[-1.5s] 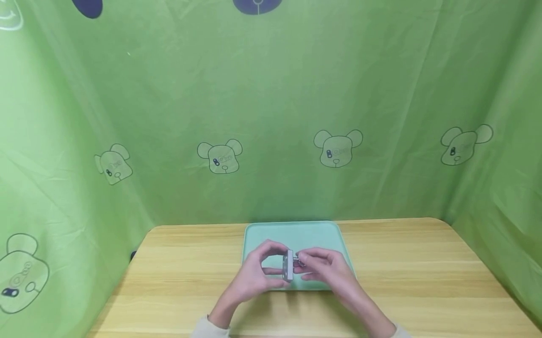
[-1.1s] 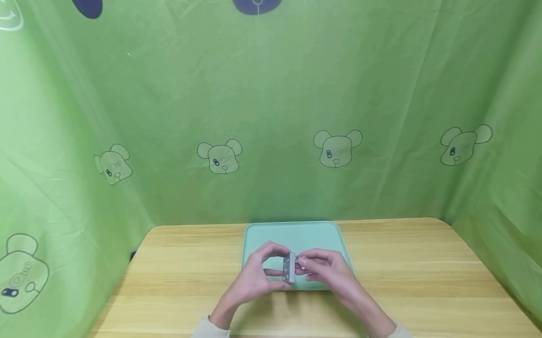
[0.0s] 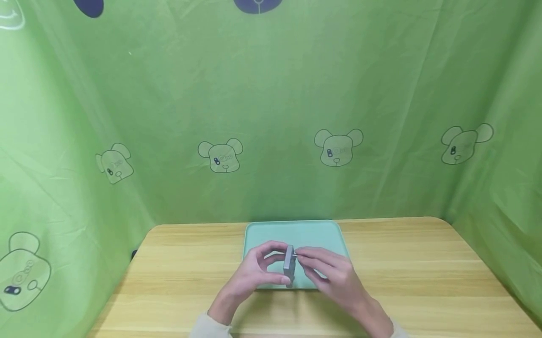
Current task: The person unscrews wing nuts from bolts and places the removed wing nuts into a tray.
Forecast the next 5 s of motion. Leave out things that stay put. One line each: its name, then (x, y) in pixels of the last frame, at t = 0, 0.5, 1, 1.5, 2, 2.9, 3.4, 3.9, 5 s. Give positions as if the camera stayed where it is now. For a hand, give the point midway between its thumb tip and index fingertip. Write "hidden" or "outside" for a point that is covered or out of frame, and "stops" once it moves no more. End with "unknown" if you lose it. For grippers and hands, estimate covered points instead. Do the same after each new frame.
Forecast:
right hand: (312, 260) (309, 258) (316, 246) (312, 258) (312, 257) (311, 260) (309, 255) (315, 248) (312, 256)

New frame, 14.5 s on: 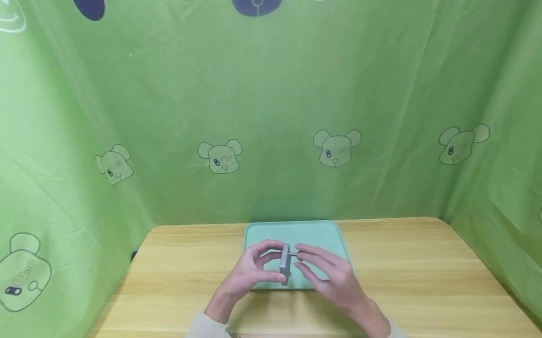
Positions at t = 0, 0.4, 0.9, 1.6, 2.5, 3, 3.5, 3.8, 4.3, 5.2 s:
right hand: (309, 258) (316, 246) (312, 255) (312, 255) (311, 260) (317, 246) (312, 257) (314, 255) (310, 256) (315, 246)

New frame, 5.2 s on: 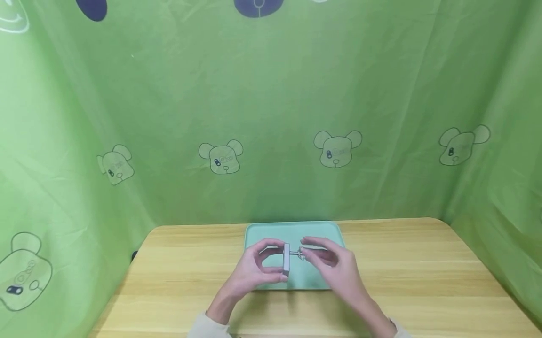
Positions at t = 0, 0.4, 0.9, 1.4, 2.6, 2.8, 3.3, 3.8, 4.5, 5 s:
silver wing nut screw: (301, 253) (303, 261) (304, 264) (301, 254) (303, 259) (304, 262) (304, 259) (300, 255) (301, 254) (305, 263)
right hand: (315, 247) (315, 252) (314, 258) (312, 256) (316, 249) (314, 254) (314, 255) (311, 257) (318, 246) (315, 256)

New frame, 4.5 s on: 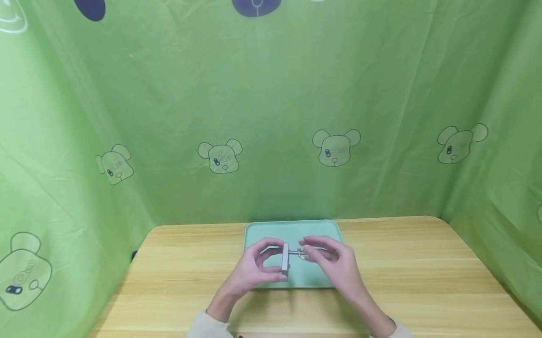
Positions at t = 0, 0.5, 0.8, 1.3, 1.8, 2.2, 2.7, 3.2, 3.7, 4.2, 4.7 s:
silver wing nut screw: (301, 253) (304, 261) (305, 259) (301, 254) (300, 254) (300, 255) (305, 260) (305, 263) (303, 255) (300, 253) (303, 257)
right hand: (317, 245) (314, 255) (315, 253) (313, 252) (312, 258) (311, 257) (317, 250) (315, 258) (312, 255) (312, 258) (318, 244)

